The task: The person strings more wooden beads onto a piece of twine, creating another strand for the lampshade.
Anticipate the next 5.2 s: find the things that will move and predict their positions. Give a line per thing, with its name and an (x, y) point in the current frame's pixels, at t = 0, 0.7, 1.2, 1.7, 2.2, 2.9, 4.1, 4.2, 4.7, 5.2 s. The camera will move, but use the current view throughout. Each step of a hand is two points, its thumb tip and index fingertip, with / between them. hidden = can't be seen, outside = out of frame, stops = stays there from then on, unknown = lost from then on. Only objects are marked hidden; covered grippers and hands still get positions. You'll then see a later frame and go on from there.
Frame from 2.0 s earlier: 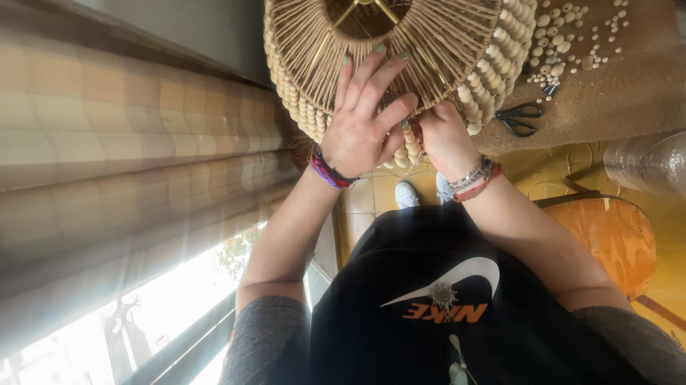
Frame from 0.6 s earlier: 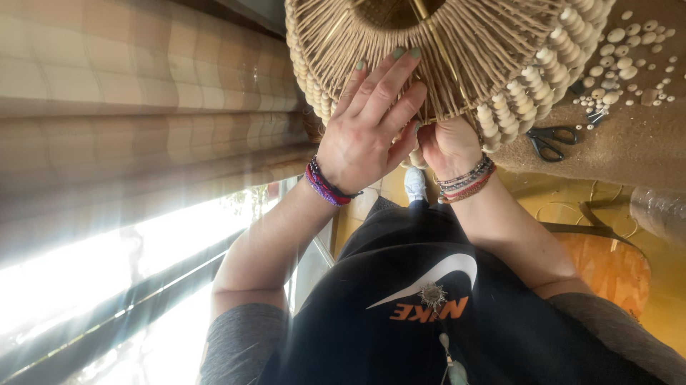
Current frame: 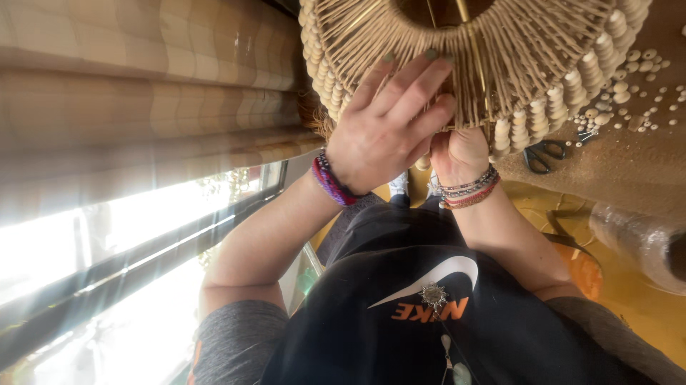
length of tan twine: hidden hidden hidden hidden hidden (449, 120) (459, 109) (448, 121) (428, 171) (453, 177)
beaded lampshade: (469, 59) (473, 56) (473, 53) (472, 52) (471, 53) (477, 52) (449, 56) (449, 55) (436, 61) (441, 70)
left hand: (429, 118)/(445, 109) (449, 108)/(452, 96) (445, 99)/(432, 117) (443, 116)/(437, 120) (422, 116)/(443, 89) (455, 98)/(442, 111) (439, 129)/(460, 107) (436, 147)/(451, 124) (409, 202)/(417, 226) (443, 223)/(464, 214)
right hand: (453, 104)/(453, 80) (459, 105)/(458, 73) (442, 104)/(446, 86) (443, 103)/(436, 95) (459, 110)/(454, 71) (449, 100)/(421, 97) (456, 125)/(468, 134) (458, 126)/(472, 125) (393, 44)/outside unknown

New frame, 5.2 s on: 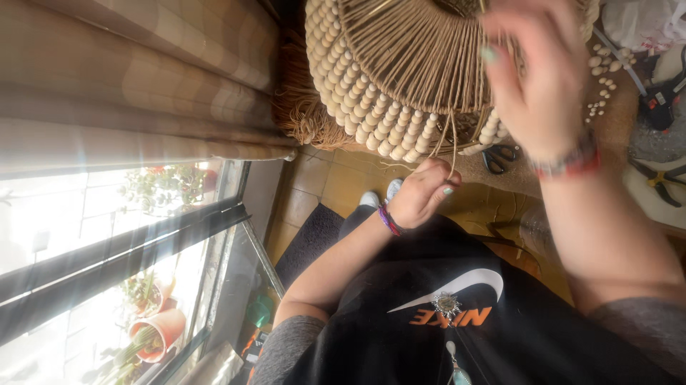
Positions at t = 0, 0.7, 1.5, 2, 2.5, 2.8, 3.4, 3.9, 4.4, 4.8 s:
length of tan twine: (452, 155) (427, 177) (420, 197) (441, 215) (438, 188) (434, 178) (398, 167) (403, 183) (461, 195) (446, 151)
beaded lampshade: (439, 66) (439, 66) (439, 66) (439, 66) (439, 66) (439, 66) (442, 62) (437, 69) (358, 91) (358, 91)
left hand: (447, 196)/(460, 192) (412, 212)/(440, 237) (410, 239)/(410, 252) (363, 235)/(360, 236) (404, 238)/(431, 235) (361, 155)/(372, 148) (349, 80)/(328, 44) (381, 98)/(349, 54) (445, 159)/(444, 139) (546, 213)/(553, 208)

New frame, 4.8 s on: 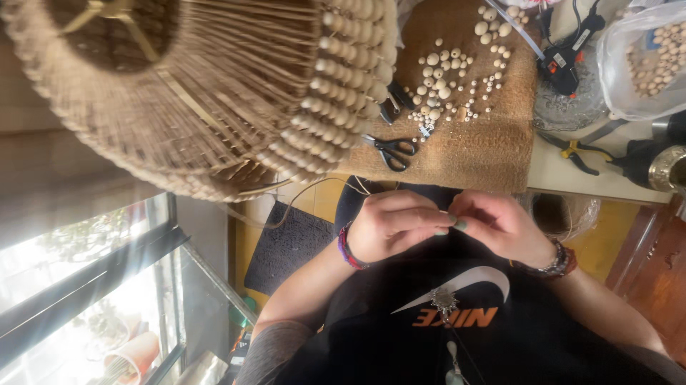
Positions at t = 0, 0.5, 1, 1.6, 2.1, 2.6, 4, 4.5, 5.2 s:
length of tan twine: (305, 189) (424, 110) (489, 137) (501, 150) (430, 160) (422, 166) (379, 172) stops
small wooden bead: hidden hidden hidden hidden (534, 126) (533, 135) (522, 152) stops
left hand: (446, 235)/(452, 226) (498, 136)/(496, 136) (472, 56)/(478, 48) (507, 50)/(511, 50) (537, 136)/(534, 125) (535, 142)/(534, 138) (534, 163)/(526, 153) (538, 167)/(536, 150) (529, 161)/(535, 149)
right hand: (454, 226)/(448, 228) (536, 157)/(527, 159) (582, 131)/(577, 130) (583, 119)/(581, 115) (555, 128)/(563, 128) (545, 138)/(549, 139) (527, 155)/(527, 153) (530, 158)/(530, 156) (524, 161)/(525, 161)

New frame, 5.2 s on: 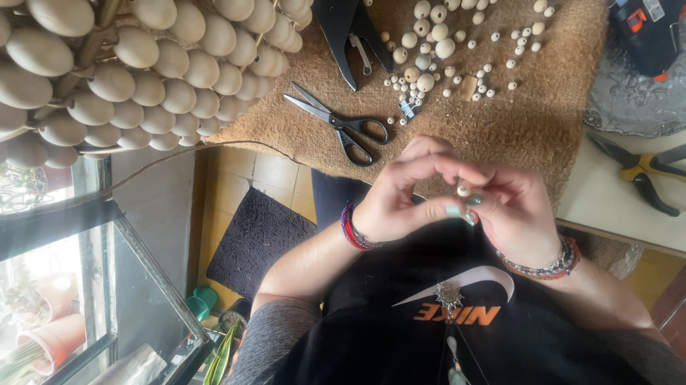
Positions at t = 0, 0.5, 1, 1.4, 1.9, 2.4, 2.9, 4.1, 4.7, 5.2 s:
length of tan twine: (284, 153) (285, 153) (286, 155) (419, 198) (409, 195) (423, 187) (428, 184) (422, 193) (430, 195) (429, 195)
small wooden bead: (463, 190) (458, 183) (457, 190) (443, 218) hidden hidden hidden hidden hidden hidden
small wooden bead: hidden hidden hidden hidden hidden hidden hidden (494, 122) (495, 140) (495, 152)
left hand: (459, 206)/(476, 192) (459, 199)/(472, 185) (458, 198)/(461, 185) (432, 155)/(441, 157) (458, 85)/(469, 77) (479, 9)/(489, 7) (488, 18)/(519, 10) (492, 140)/(505, 120) (496, 161)/(519, 145) (474, 146)/(484, 86)
right hand: (462, 203)/(464, 203) (462, 197)/(462, 203) (458, 195)/(455, 196) (448, 215)/(445, 226) (487, 176)/(484, 181) (503, 167)/(503, 171) (508, 162)/(509, 169) (506, 159)/(505, 170) (498, 159)/(498, 151) (502, 150)/(493, 155)

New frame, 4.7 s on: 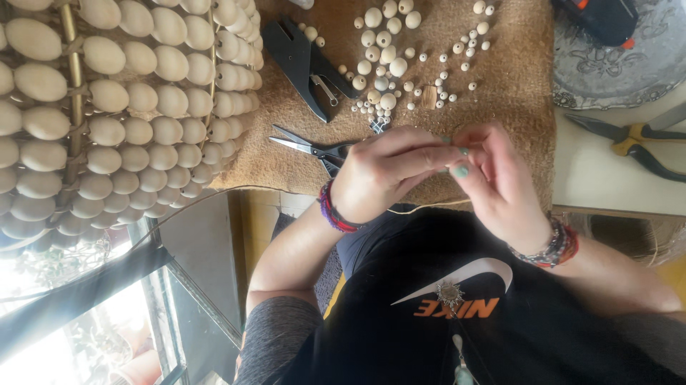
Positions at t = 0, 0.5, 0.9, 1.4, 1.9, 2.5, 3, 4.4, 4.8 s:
length of tan twine: (402, 212) (402, 212) (401, 212) (408, 211) (404, 212) (404, 212) (409, 222) (385, 213) (386, 212)
small wooden bead: (446, 153) (456, 161) (457, 160) hidden hidden hidden hidden (430, 197) (430, 199)
medium wooden bead: hidden (422, 145) (426, 148) (446, 162) hidden hidden hidden (434, 195) (436, 198)
medium wooden bead: hidden hidden hidden hidden (409, 144) (419, 152) (449, 169) (439, 194) (443, 196)
left hand: (446, 174)/(459, 159) (428, 161)/(423, 107) (433, 165)/(430, 116) (455, 172)/(460, 134) (408, 143)/(393, 84) (423, 164)/(382, 86) (443, 178)/(436, 116) (387, 67)/(397, 60) (414, 109)/(415, 96)
right hand: (456, 169)/(461, 159) (461, 159)/(455, 163) (466, 157)/(459, 163) (455, 161)/(445, 167) (451, 160)/(441, 166) (446, 167)/(455, 182) (446, 153)/(438, 177) (463, 138)/(465, 148) (450, 139)/(460, 157)

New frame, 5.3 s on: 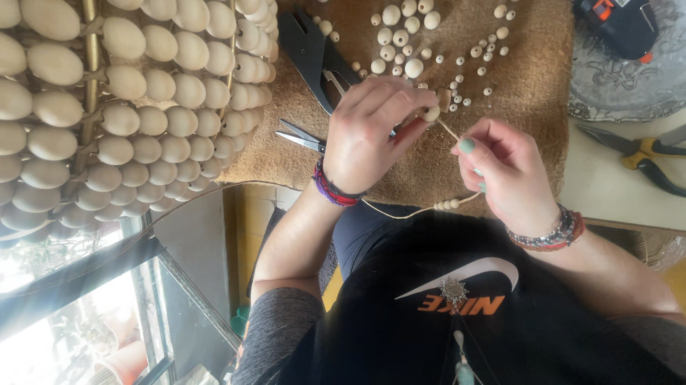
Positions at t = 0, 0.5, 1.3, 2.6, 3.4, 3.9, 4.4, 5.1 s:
small wooden bead: (436, 206) (439, 206) (446, 200) (445, 204) (446, 205) (446, 206) (443, 208) (424, 239)
small wooden bead: (442, 205) (444, 205) (452, 200) (451, 202) (452, 204) (452, 205) (448, 206) (425, 234)
medium wooden bead: (448, 204) (449, 204) (457, 198) (454, 200) (458, 202) (456, 204) (453, 205) (427, 228)
medium wooden bead: (454, 203) (454, 203) (465, 195) (458, 198) (463, 201) (461, 202) (456, 205) (428, 223)
large wooden bead: (431, 112) (470, 143) hidden (488, 150) hidden hidden hidden (428, 216)
large wooden bead: hidden hidden (439, 81) (484, 139) hidden hidden hidden (427, 209)
large wooden bead: hidden hidden hidden hidden (452, 99) hidden hidden (426, 200)
large wooden bead: hidden hidden hidden hidden hidden (441, 101) (469, 146) (424, 192)
left hand: (433, 113)/(432, 110) (459, 139)/(459, 117) (429, 88)/(436, 72) (406, 26)/(424, 11) (445, 111)/(468, 96) (444, 119)/(456, 55) (461, 144)/(474, 72) (386, 25)/(377, 7)
right hand: (464, 148)/(463, 162) (473, 139)/(457, 154) (485, 140)/(478, 165) (479, 130)/(471, 143) (472, 136)/(460, 150) (473, 129)/(469, 156) (480, 124)/(462, 157) (426, 187)/(414, 202)

